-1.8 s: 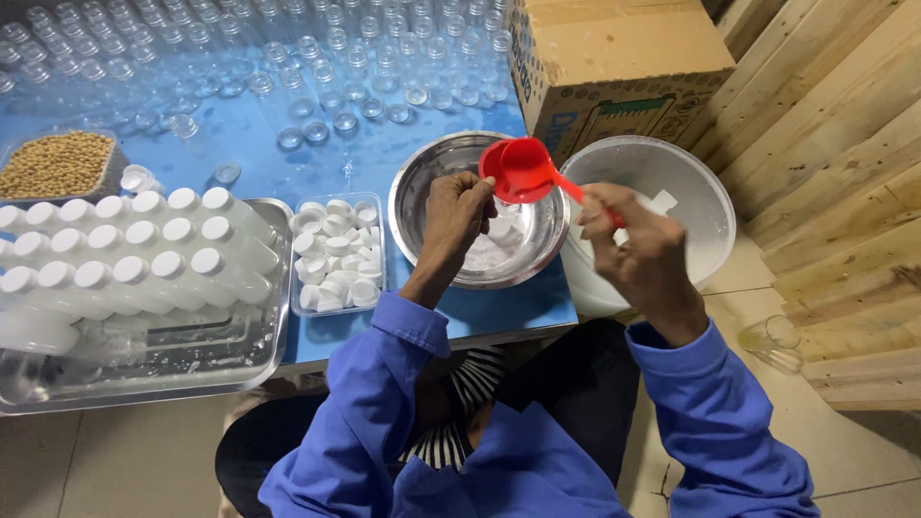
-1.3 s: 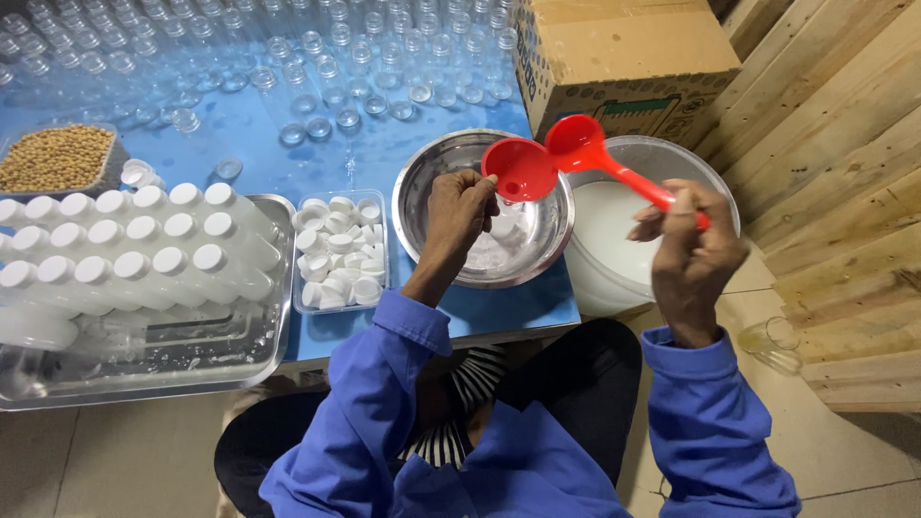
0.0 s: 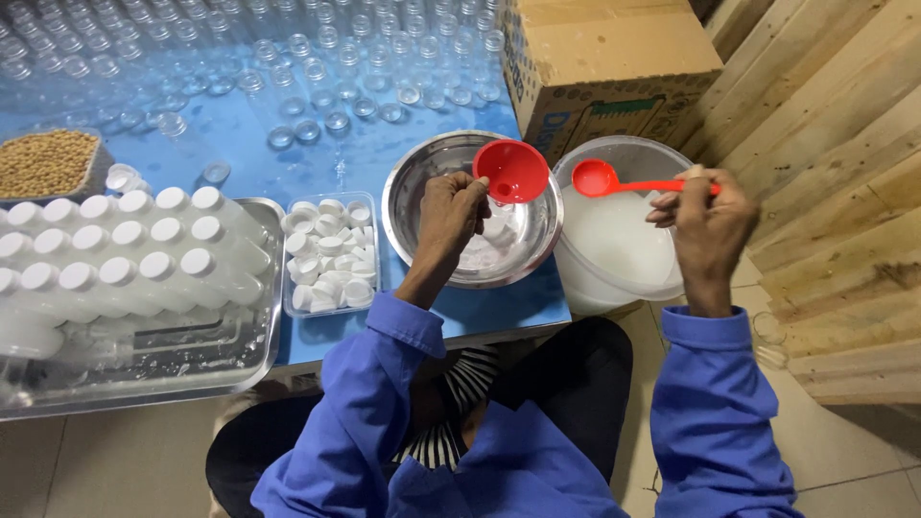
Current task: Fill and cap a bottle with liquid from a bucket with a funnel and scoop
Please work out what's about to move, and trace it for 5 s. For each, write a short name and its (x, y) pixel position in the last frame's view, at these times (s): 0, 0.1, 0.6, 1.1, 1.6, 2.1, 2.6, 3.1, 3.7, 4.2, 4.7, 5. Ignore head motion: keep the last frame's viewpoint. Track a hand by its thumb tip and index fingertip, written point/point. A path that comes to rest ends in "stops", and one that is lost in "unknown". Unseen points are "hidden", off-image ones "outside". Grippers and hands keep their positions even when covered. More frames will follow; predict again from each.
red long-handled scoop: (620, 184) (619, 168) (529, 172) (599, 191) (583, 217) (616, 196) (622, 176) (535, 172) (589, 207) (588, 216) (589, 211) (590, 206)
right hand: (696, 171)/(674, 182) (711, 154)/(677, 171) (547, 210)/(548, 202) (646, 187)/(634, 190) (606, 205)/(597, 208) (658, 185)/(647, 193) (699, 157)/(673, 175) (547, 206)/(548, 197) (622, 200)/(614, 202) (612, 204)/(604, 207) (618, 201)/(611, 201) (609, 203)/(603, 201)

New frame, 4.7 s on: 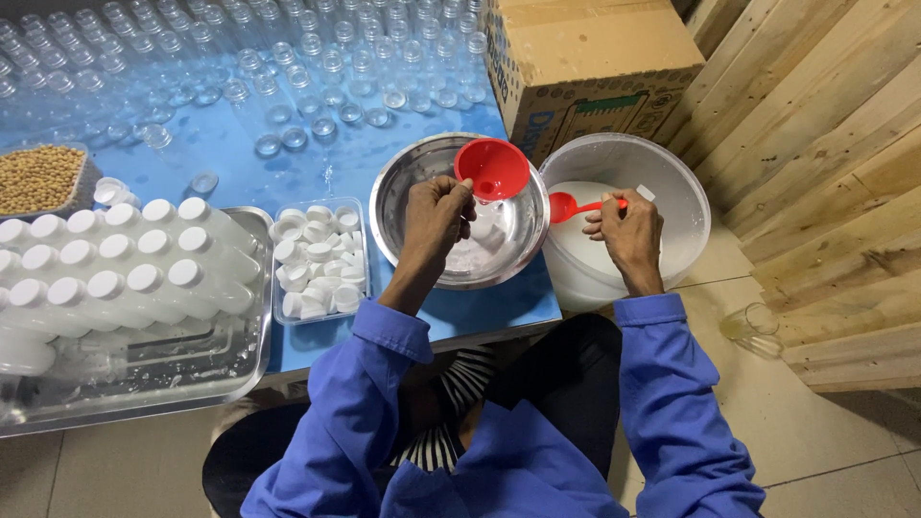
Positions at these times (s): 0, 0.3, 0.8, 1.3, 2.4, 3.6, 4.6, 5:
red long-handled scoop: (577, 209) (577, 204) (572, 208) (574, 216) (566, 212) (584, 222) (585, 213) (600, 245)
red funnel: (491, 170) (491, 171) (493, 171) (490, 170) (487, 167) (499, 186) (511, 197) (513, 197)
left hand: (472, 181)/(475, 204) (472, 182)/(473, 205) (473, 182)/(475, 208) (468, 181)/(470, 205) (464, 179)/(463, 200) (468, 190)/(465, 219) (482, 204)/(480, 234) (482, 204)/(483, 235)
right hand: (605, 198)/(599, 199) (596, 201)/(590, 199) (585, 203)/(582, 204) (584, 209)/(587, 208) (573, 205)/(575, 209) (596, 224)/(600, 225) (599, 230)/(602, 229) (593, 242)/(593, 248)

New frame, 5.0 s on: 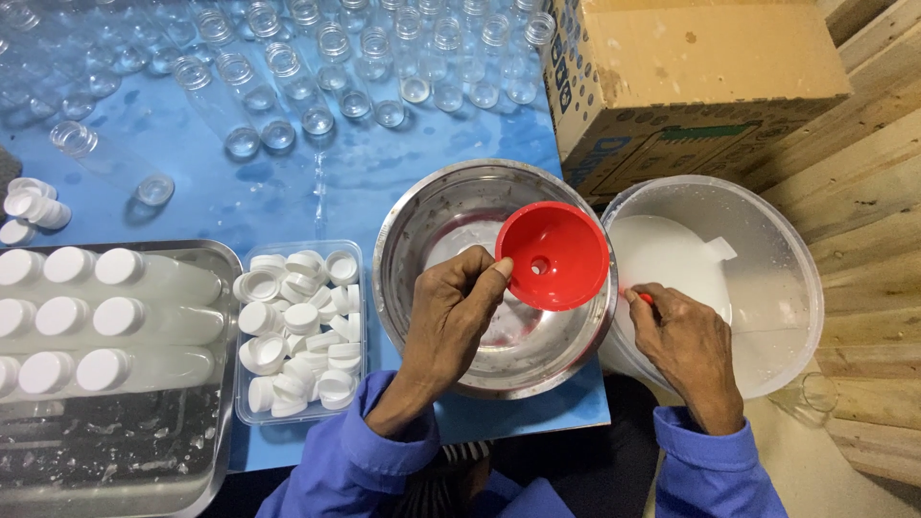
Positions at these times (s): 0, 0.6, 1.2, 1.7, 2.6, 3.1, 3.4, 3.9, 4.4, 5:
red long-handled scoop: (643, 296) (623, 287) (610, 261) (615, 237) (631, 227) (624, 230) (634, 223) (634, 222) (630, 228) (657, 218)
red funnel: (551, 256) (524, 234) (518, 227) (514, 197) (523, 191) stops
left hand: (507, 262)/(504, 302) (480, 239)/(476, 277) (481, 227)/(472, 260) (482, 201)/(476, 228) (492, 194)/(486, 224) stops
right hand: (635, 293)/(632, 296) (616, 289)/(617, 299) (615, 260)/(613, 263) (611, 241)/(608, 248) (671, 219)/(662, 225) (658, 219)/(648, 221) (670, 221)/(661, 221) (677, 216)/(665, 219) (661, 219)/(649, 222) (686, 217)/(677, 215)

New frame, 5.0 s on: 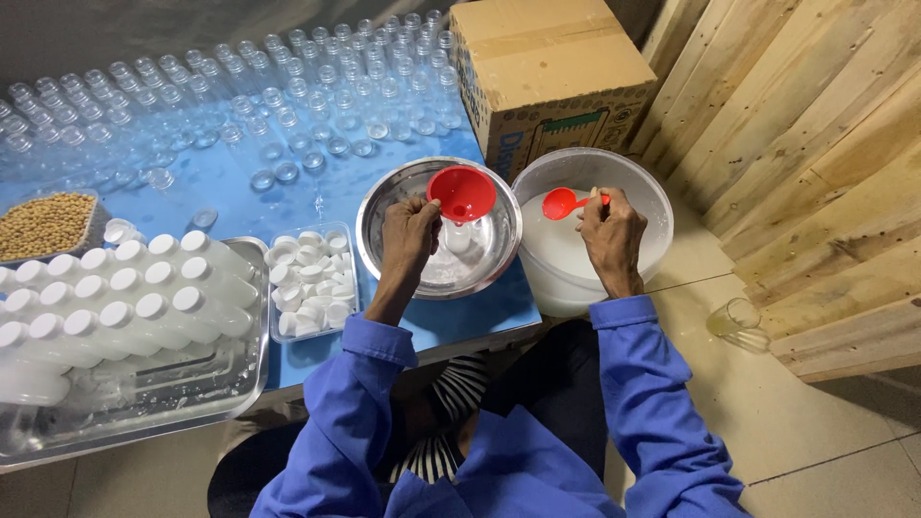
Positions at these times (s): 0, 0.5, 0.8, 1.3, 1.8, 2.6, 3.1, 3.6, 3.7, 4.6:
red long-handled scoop: (576, 203) (569, 205) (573, 189) (572, 179) (557, 160) (478, 186) (544, 172) (567, 212) (566, 213) (571, 201)
right hand: (595, 197)/(591, 198) (624, 188)/(610, 195) (638, 165)/(623, 177) (644, 156)/(626, 168) (633, 130)/(613, 139) (506, 217)/(505, 211) (600, 186)/(589, 182) (588, 202)/(582, 205) (588, 204)/(583, 205) (597, 195)/(592, 193)

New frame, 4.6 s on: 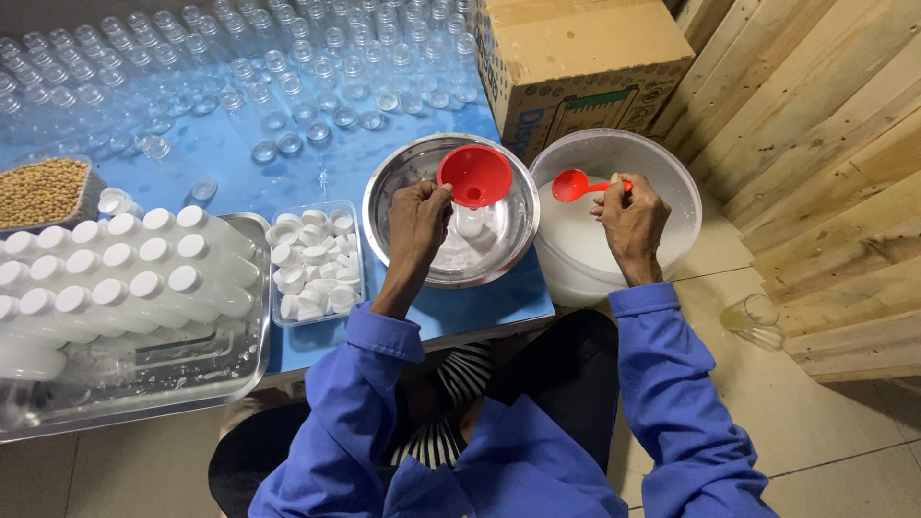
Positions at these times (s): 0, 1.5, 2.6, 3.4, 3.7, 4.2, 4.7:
red long-handled scoop: (589, 187) (502, 172) (573, 192) (591, 183) (571, 156) (491, 178) (578, 148)
right hand: (617, 182)/(611, 179) (546, 214)/(545, 200) (597, 183)/(590, 183) (635, 179)/(624, 175) (660, 152)/(641, 159) (512, 215)/(513, 198) (627, 172)/(620, 165)

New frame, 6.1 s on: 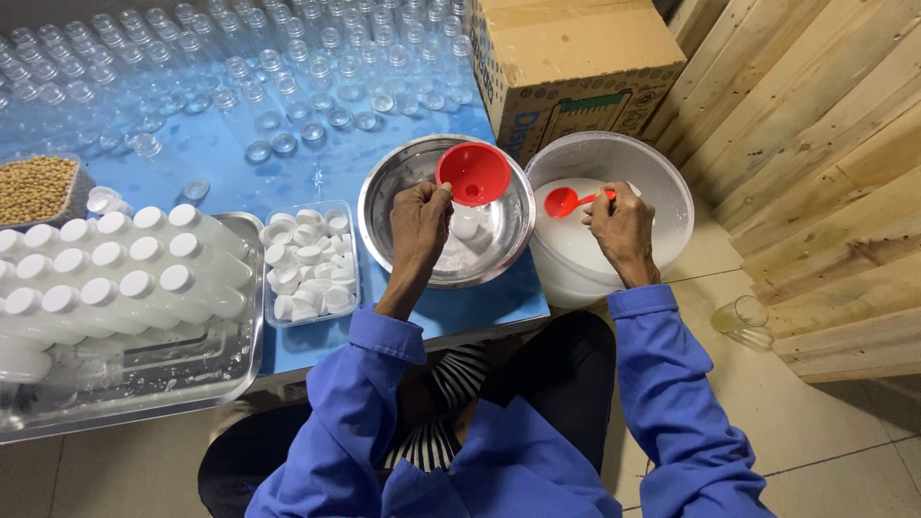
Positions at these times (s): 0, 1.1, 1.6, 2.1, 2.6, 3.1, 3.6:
red long-handled scoop: (577, 201) (585, 177) (509, 174) (558, 159) (581, 214) (594, 195) (541, 158)
right hand: (600, 194)/(594, 194) (664, 164)/(646, 168) (539, 202)/(540, 189) (617, 186)/(607, 177) (599, 200)/(596, 203) (636, 185)/(627, 185) (612, 167)/(599, 163)

